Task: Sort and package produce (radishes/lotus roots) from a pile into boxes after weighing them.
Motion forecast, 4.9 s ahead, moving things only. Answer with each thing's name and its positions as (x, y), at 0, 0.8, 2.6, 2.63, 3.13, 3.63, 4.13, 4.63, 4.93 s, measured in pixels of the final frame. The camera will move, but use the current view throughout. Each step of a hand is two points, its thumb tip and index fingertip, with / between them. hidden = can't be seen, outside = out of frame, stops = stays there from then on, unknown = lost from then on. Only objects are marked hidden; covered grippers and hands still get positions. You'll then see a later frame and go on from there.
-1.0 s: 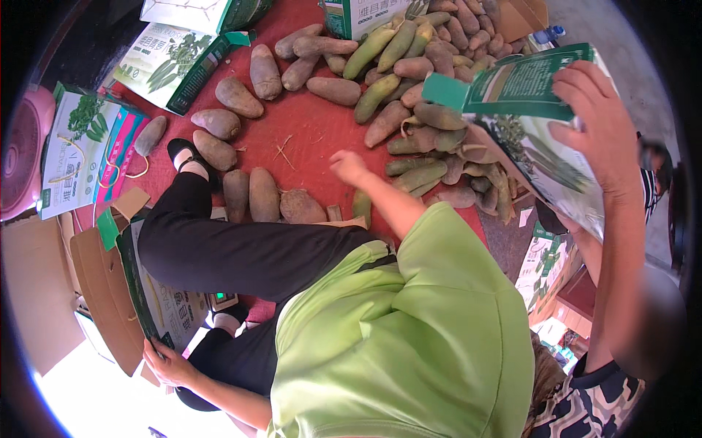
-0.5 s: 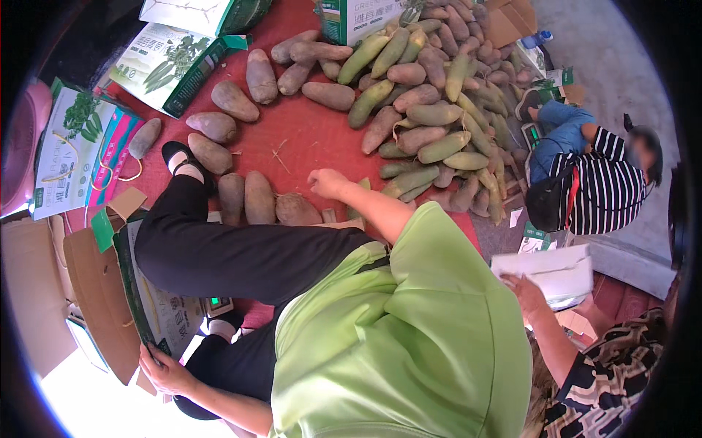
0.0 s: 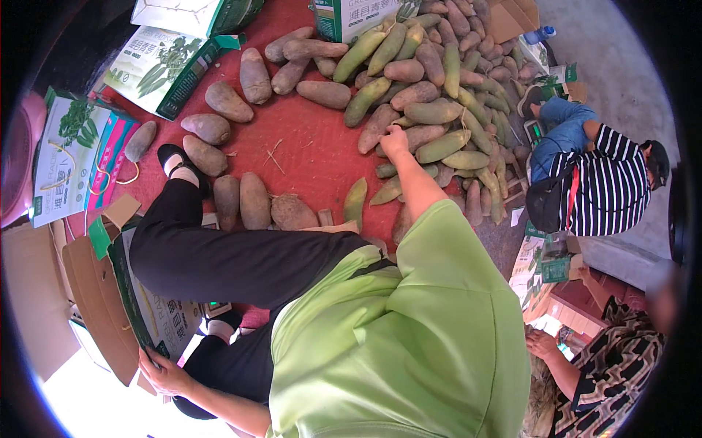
green radish: (432, 112) (433, 110) (311, 199) (310, 201) (247, 187) (71, 197) hidden hidden hidden
long green radish: hidden hidden (391, 124) (391, 124) (391, 124) (391, 124) (391, 124) (391, 124) (335, 154)
right hand: (380, 136)/(387, 128) (383, 127)/(385, 126) (328, 163)/(326, 159) (325, 164)/(324, 160) (291, 133)/(287, 134) unknown

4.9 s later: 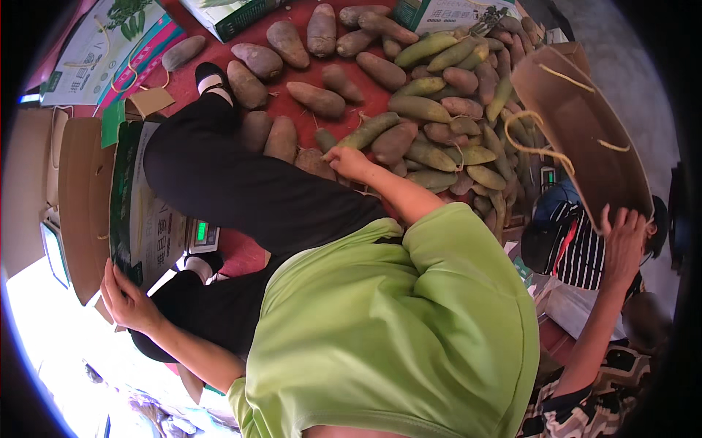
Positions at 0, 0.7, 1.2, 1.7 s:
long green radish: (367, 131) (342, 130) stops
left hand: (114, 268)/(108, 261) (108, 279)/(103, 271) (108, 275)/(104, 271) (103, 281)/(99, 274)
right hand: (331, 164)/(328, 160) (370, 133)/(368, 129) (358, 128)/(357, 124) (350, 141)/(349, 137)

